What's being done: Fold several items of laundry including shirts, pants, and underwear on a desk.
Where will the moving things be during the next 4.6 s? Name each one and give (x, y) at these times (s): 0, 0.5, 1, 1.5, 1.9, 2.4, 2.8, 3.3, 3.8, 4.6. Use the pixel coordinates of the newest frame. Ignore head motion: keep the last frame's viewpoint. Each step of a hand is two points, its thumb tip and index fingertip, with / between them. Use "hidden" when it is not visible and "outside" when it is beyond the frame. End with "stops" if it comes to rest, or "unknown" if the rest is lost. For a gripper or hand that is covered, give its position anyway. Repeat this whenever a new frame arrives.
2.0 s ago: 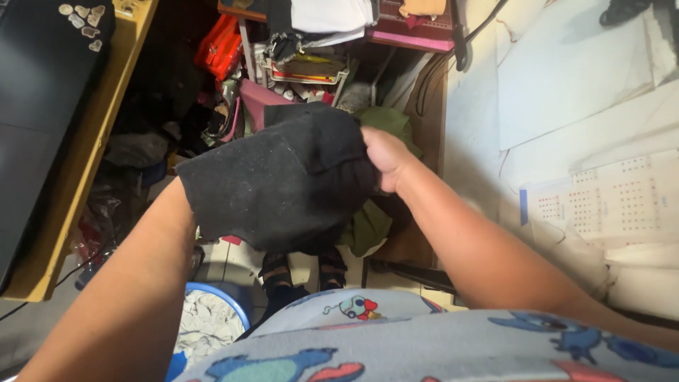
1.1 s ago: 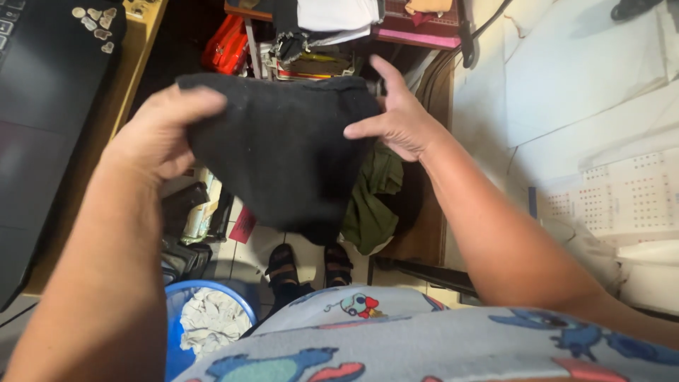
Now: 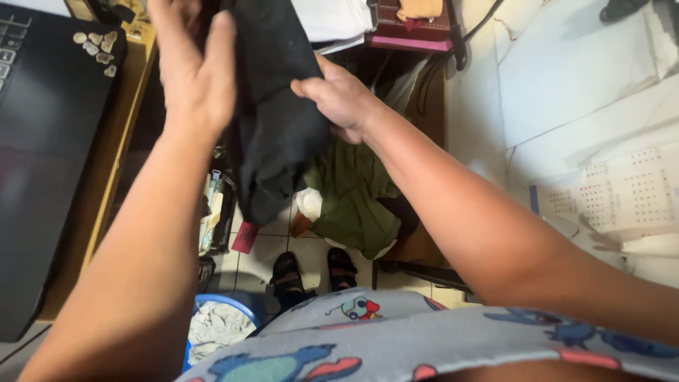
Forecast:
black shorts: (274, 106) (315, 114) (383, 145) (329, 116) (334, 114) (341, 115) (340, 112) (318, 43) outside outside
left hand: (227, 24)/outside (286, 118)/(271, 99) (363, 180)/(352, 162) (347, 190)/(349, 176) (336, 216)/(337, 212) (310, 162)/(282, 164) (311, 155)/(299, 157) (257, 122)/(284, 134) outside outside
right hand: (293, 87)/(281, 56) (385, 101)/(380, 90) (453, 180)/(455, 171) (347, 131)/(350, 110) (351, 162)/(348, 133) (353, 181)/(353, 155) (353, 154)/(361, 159) (340, 103)/(327, 88) outside outside

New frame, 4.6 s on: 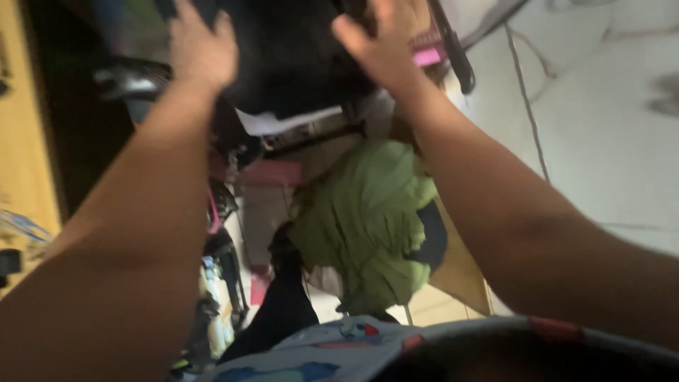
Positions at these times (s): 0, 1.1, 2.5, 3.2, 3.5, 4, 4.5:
black shorts: (292, 53) hidden (295, 135) stops
green ribbed shirt: (366, 223) (362, 223) (398, 267) (393, 325) (396, 334) (373, 286) (350, 301)
left hand: (223, 20)/outside (361, 310)/(320, 291) (290, 255)/(288, 245) (345, 321)/(328, 282) (298, 305)/(295, 285) (239, 323)/(223, 313) (182, 315)/(180, 316)
right hand: (343, 36)/(366, 5) (390, 285)/(394, 274) (479, 230)/(487, 228) (403, 263)/(389, 264) (460, 336)/(449, 305) (518, 189)/(471, 162) (447, 233)/(426, 207)

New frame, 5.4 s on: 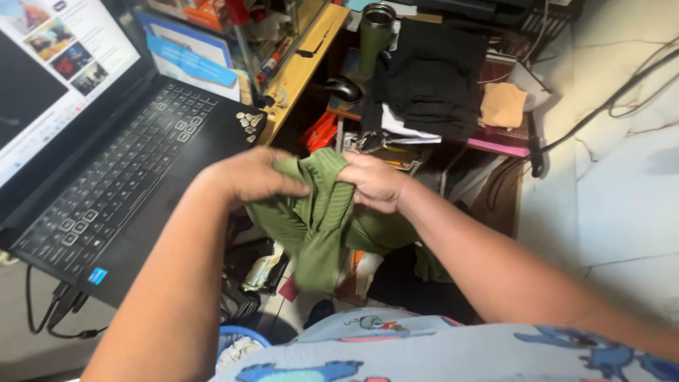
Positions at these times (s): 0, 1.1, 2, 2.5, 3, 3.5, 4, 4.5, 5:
green ribbed shirt: (324, 212) (299, 163) (282, 199) (279, 227) (321, 189) (348, 191) (338, 194) (298, 223) (312, 243)
left hand: (305, 195)/(306, 187) (189, 68)/(194, 49) (223, 123)/(239, 89) (251, 155)/(260, 132) (251, 151)/(255, 139) (283, 200)/(274, 193) (250, 170)/(253, 163) (253, 138)/(262, 129) (271, 135)/(282, 134)
right hand: (333, 179)/(319, 168) (342, 147)/(323, 133) (298, 220)/(315, 196) (278, 225)/(272, 230) (365, 160)/(360, 148) (431, 133)/(427, 121) (420, 134)/(423, 129) (348, 272)/(328, 264) (326, 261)/(313, 265)

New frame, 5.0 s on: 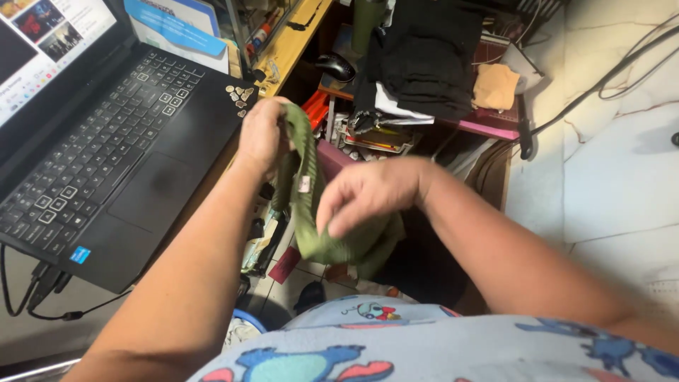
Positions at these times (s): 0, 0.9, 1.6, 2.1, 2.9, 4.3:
green ribbed shirt: (318, 218) (345, 198) (346, 213) (339, 206) (295, 174) (303, 160)
left hand: (280, 106)/(291, 105) (331, 145)/(337, 135) (349, 174)/(331, 168) (333, 162)/(326, 166) (253, 92)/(234, 102) (275, 78)/(253, 81)
right hand: (338, 234)/(324, 238) (340, 147)/(342, 142) (341, 139)/(341, 142) (332, 147)/(332, 150) (336, 192)/(337, 190) (376, 193)/(353, 186)

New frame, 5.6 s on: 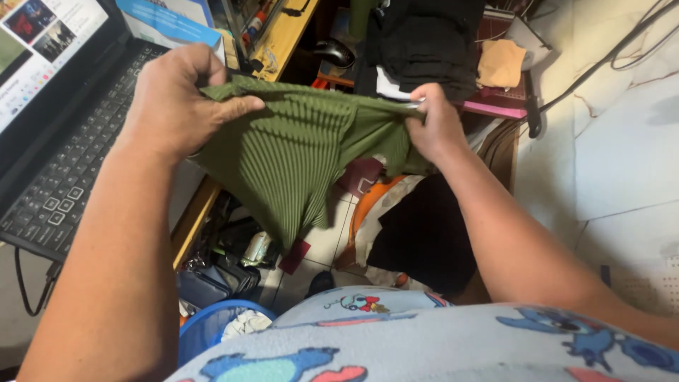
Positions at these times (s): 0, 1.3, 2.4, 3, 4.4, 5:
green ribbed shirt: (302, 149) (312, 161) (550, 127) (449, 256) (433, 255) (425, 264)
left hand: (256, 104)/(202, 91) (272, 131)/(284, 130) (550, 122)/(551, 121) (511, 359)/(522, 330) (431, 219)/(446, 227) (413, 287)/(415, 283)
right hand: (409, 120)/(415, 102) (421, 123)/(420, 113) outside (550, 212)/(534, 212) (467, 281)/(454, 278) (461, 304)/(478, 317)

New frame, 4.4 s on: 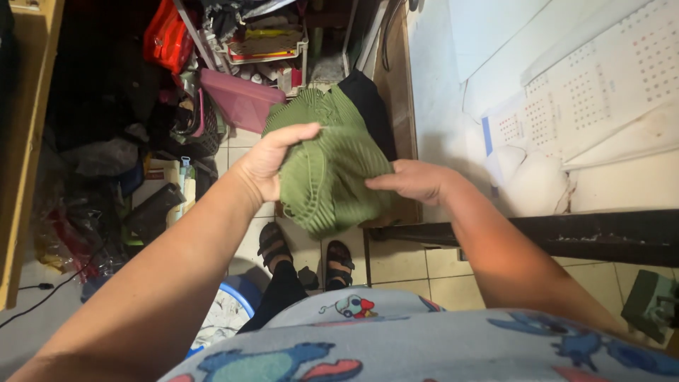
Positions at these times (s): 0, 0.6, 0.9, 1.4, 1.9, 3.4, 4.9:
green ribbed shirt: (329, 168) (332, 178) (331, 177) (332, 174) (334, 169) (331, 155) (309, 124)
left hand: (310, 128)/(333, 133) (318, 206)/(323, 200) (315, 210)/(321, 199) (305, 218)/(314, 215) (322, 203)/(326, 204) (319, 170)/(320, 165) (276, 113)/(270, 108)
right hand: (369, 186)/(360, 185) (374, 208)/(392, 214) (371, 205)/(373, 206) (361, 195)/(356, 198) (367, 165)/(360, 171) (377, 156)/(382, 142) (347, 173)/(352, 144)

